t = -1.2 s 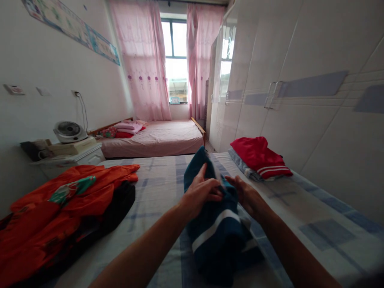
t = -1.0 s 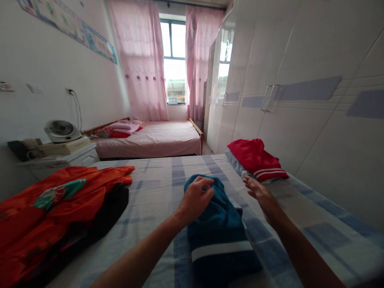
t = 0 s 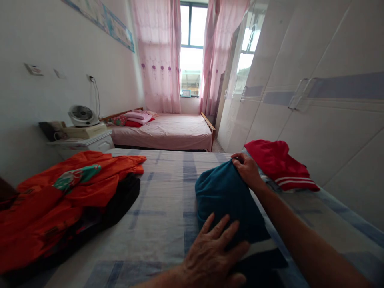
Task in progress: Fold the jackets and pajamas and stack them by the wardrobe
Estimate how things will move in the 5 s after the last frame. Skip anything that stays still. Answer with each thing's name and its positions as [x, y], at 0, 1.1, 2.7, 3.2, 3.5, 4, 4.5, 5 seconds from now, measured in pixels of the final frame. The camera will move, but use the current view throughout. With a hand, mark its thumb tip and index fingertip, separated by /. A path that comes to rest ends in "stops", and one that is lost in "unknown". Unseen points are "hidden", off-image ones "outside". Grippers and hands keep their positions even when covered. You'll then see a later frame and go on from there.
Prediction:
teal jacket with white stripe: [234, 212] [228, 222] [233, 225] [241, 226] [227, 231] [225, 226] [253, 224] [344, 237]
left hand: [246, 285]/[249, 249] [210, 184]/[213, 191] [206, 184]/[206, 188] [209, 182]/[208, 185] [201, 185]/[199, 187] [207, 212]/[194, 193] [197, 203]/[194, 192] [200, 207]/[201, 200]
right hand: [230, 165]/[227, 163] [225, 276]/[211, 267] unknown

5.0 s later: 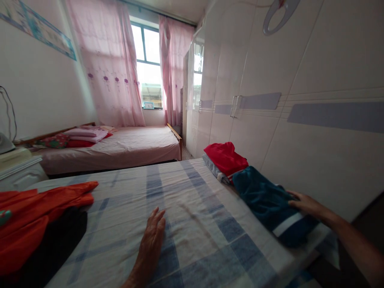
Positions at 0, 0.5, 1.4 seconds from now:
teal jacket with white stripe: [270, 204] [275, 205] [276, 210]
left hand: [163, 219]/[166, 212] [162, 219]/[167, 213] [168, 222]/[174, 221]
right hand: [287, 188]/[281, 184] [237, 184]/[237, 169] [214, 183]/[215, 172]

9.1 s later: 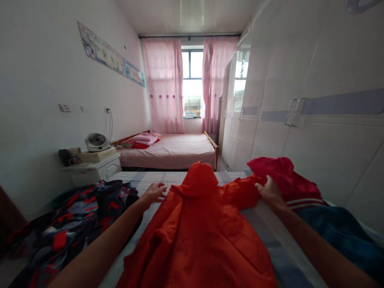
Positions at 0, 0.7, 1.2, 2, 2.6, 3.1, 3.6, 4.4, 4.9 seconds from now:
orange hooded jacket: [201, 232] [197, 256] [200, 244] [200, 219] [201, 227] [203, 243] [205, 249] [204, 246] [208, 249]
right hand: [257, 181]/[264, 174] [253, 236]/[240, 224] [278, 252]/[272, 248] [231, 181]/[231, 184] [268, 231]/[266, 227] outside/[267, 271] outside/[266, 273] outside/[264, 260] outside/[291, 274]

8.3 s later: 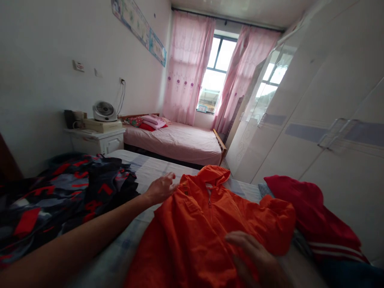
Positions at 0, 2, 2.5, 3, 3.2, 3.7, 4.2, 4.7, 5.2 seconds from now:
orange hooded jacket: [207, 232] [211, 240] [206, 235] [211, 233] [214, 234] [216, 238] [204, 229] [213, 233] [215, 235]
left hand: [179, 184]/[176, 183] [139, 238]/[150, 226] [192, 187]/[191, 183] [191, 187]/[193, 185] [205, 239]/[212, 219] [201, 242]/[210, 226] [184, 201]/[188, 199] [196, 216]/[200, 213] [195, 229]/[198, 236]

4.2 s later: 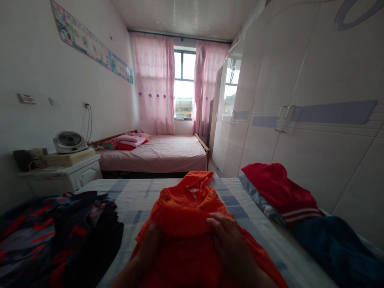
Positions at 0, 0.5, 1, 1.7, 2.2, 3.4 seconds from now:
orange hooded jacket: [192, 236] [201, 236] [203, 238] [195, 236] [199, 237] [195, 215]
left hand: [168, 215]/[173, 211] [181, 226]/[185, 222] [180, 239]/[184, 245] [190, 284]/[199, 252] [194, 268]/[202, 239] [194, 169]/[195, 169]
right hand: [219, 233]/[207, 220] [236, 230]/[230, 225] [238, 229]/[233, 224] [215, 194]/[213, 196] [211, 225]/[207, 211] [214, 232]/[208, 216]

